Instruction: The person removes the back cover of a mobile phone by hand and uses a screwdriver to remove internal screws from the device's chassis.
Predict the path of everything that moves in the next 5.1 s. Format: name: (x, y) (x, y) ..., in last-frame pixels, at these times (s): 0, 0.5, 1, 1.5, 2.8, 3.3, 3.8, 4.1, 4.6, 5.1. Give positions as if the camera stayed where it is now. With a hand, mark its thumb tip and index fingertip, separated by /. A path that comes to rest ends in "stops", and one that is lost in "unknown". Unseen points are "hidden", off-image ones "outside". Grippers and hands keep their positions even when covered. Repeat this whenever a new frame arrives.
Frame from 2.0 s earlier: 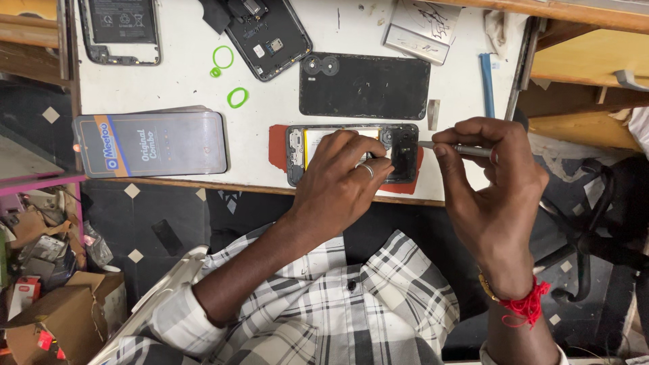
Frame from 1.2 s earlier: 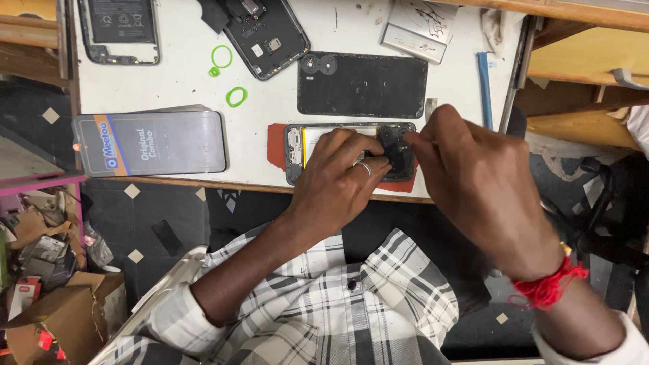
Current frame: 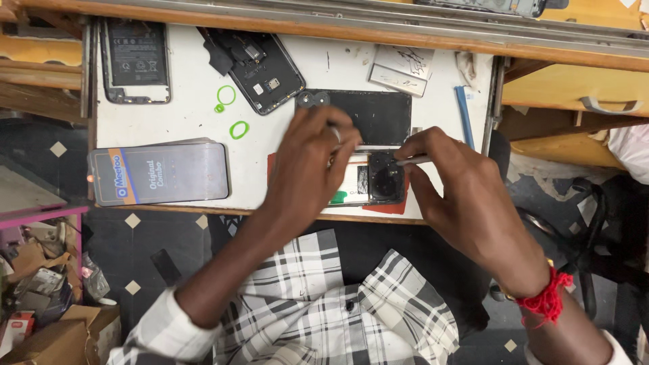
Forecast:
slim silver precision screwdriver: (424, 159) (432, 161) (425, 156) (428, 159) (464, 166) (459, 160) (457, 158) (455, 158) (451, 157) (446, 149)
left hand: (354, 147)/(354, 145) (337, 123)/(337, 117) (366, 186)/(355, 159) (364, 187)/(355, 161) (361, 131)/(358, 124) (352, 151)/(347, 141) stops
right hand: (413, 172)/(410, 153) (410, 167)/(428, 151) (406, 166)/(420, 144) (403, 168)/(408, 152) (450, 167)/(479, 153) (439, 157)/(464, 142) (435, 154)/(460, 139) (432, 153)/(458, 141) (426, 156)/(444, 157) (418, 147)/(437, 149)

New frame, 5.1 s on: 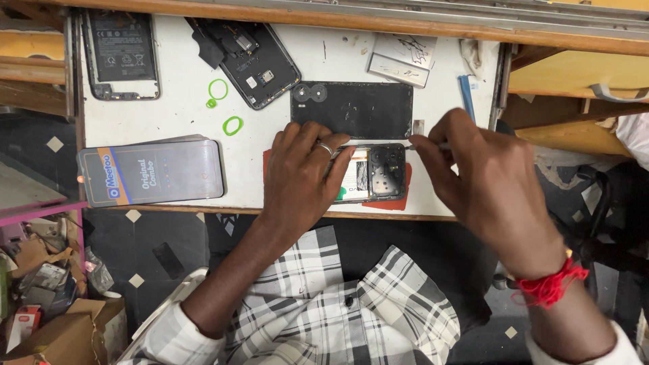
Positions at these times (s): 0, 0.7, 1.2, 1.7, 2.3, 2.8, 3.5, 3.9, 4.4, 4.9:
slim silver precision screwdriver: (446, 145) (447, 128) (447, 137) (446, 146) (453, 152) (455, 152) (453, 153) (451, 154) (443, 163) (454, 167)
left hand: (350, 152)/(343, 139) (349, 152)/(343, 140) (348, 152)/(343, 139) (347, 151)/(342, 138) (359, 164)/(354, 145) (362, 160)/(357, 144) (361, 159)/(356, 143) (362, 159)/(356, 142) (372, 175)/(361, 153) (354, 148)/(351, 142)
right hand: (417, 143)/(437, 145) (426, 142)/(440, 131) (420, 146)/(437, 129) (423, 157)/(430, 134) (432, 146)/(464, 130) (432, 151)/(456, 129) (429, 155)/(450, 131) (429, 156)/(450, 132) (422, 162)/(452, 141) (431, 164)/(464, 150)

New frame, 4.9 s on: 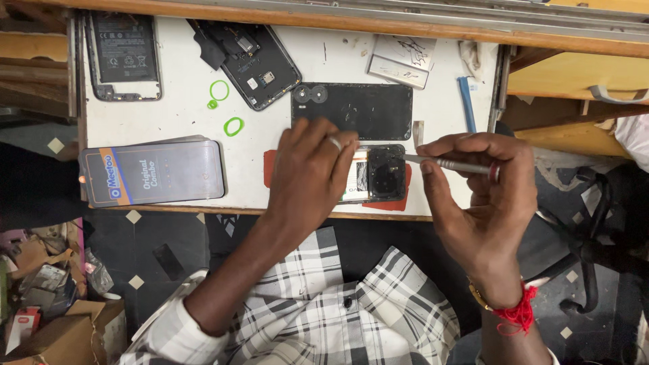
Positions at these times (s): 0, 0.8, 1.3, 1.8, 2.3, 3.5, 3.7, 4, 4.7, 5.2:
slim silver precision screwdriver: (454, 165) (452, 157) (444, 153) (427, 133) (431, 142) (418, 148) (418, 149) (419, 150) (418, 151) (398, 144)
left hand: (354, 146)/(352, 140) (346, 140)/(333, 126) (347, 142)/(332, 129) stops
right hand: (431, 162)/(464, 148) (425, 147)/(452, 139) (413, 145)/(442, 140) (407, 148)/(417, 121) (408, 143)/(421, 123) (394, 143)/(413, 126) (395, 143)/(414, 127) (394, 143)/(413, 130) (390, 145)/(412, 134) (376, 139)/(395, 143)

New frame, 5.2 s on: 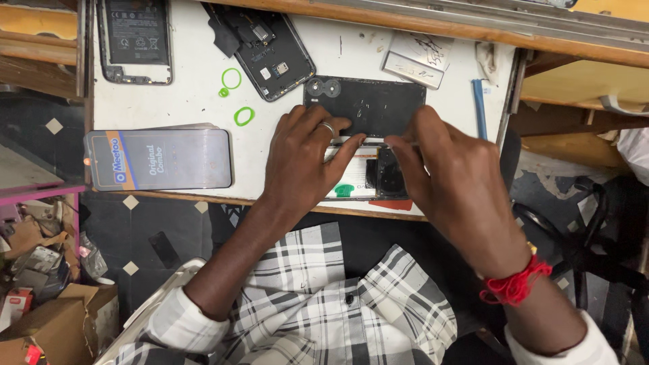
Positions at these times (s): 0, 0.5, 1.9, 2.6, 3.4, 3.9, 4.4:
slim silver precision screwdriver: (418, 144) (418, 132) (451, 148) (447, 150) (443, 149) (447, 151) (483, 144)
left hand: (358, 140)/(344, 126) (357, 139)/(343, 124) (374, 164)/(366, 141) (383, 165)/(377, 143) (383, 165)/(377, 144) (383, 163)/(380, 147) (372, 113)/(372, 104)
right hand: (395, 138)/(415, 143) (394, 144)/(413, 124) (423, 148)/(446, 124) (420, 149)/(442, 123) (419, 151)/(441, 124) (421, 150)/(447, 124) (457, 140)/(491, 124)

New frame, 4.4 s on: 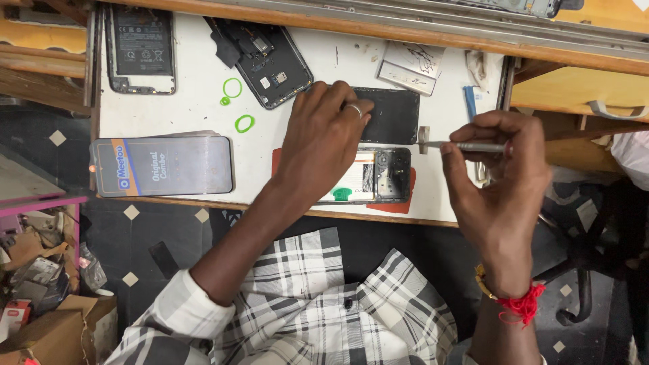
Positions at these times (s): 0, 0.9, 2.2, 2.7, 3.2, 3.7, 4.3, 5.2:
slim silver precision screwdriver: (471, 147) (437, 148) (451, 150) (423, 171) (406, 175) (400, 169) (397, 169) (403, 169)
left hand: (366, 120)/(365, 111) (345, 133)/(342, 126) stops
right hand: (447, 143)/(477, 128) (411, 151)/(425, 145) (430, 153)/(451, 137) (399, 171)/(418, 152) (385, 177)/(409, 182) (383, 180)/(402, 174) (404, 188)/(395, 173) (387, 177)/(388, 156)

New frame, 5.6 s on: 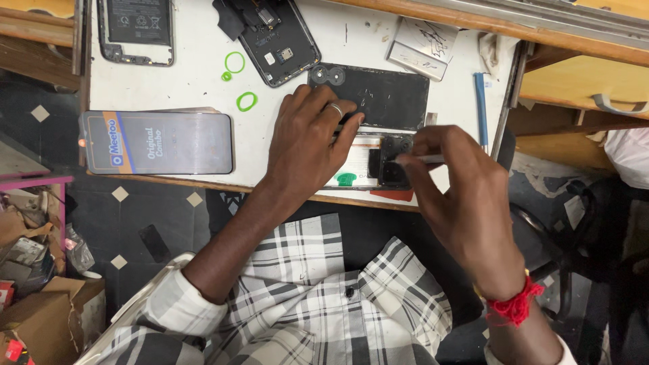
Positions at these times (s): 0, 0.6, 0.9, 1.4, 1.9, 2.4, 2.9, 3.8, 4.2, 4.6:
slim silver precision screwdriver: (430, 159) (430, 162) (439, 166) (457, 166) (466, 181) (454, 194) (444, 194) (420, 196) stops
left hand: (358, 120)/(350, 110) (365, 137)/(359, 127) (376, 158)/(375, 146) (383, 159)/(381, 152) (356, 118)/(356, 102) (357, 143)/(346, 126) stops
right hand: (406, 165)/(414, 144) (407, 171)/(418, 147) (422, 175)/(429, 154) (441, 170)/(461, 150) (448, 179)/(468, 166) (438, 188)/(460, 178) (422, 188)/(443, 176) (404, 209)/(418, 208) (410, 200)/(420, 185) (409, 200)/(410, 185)

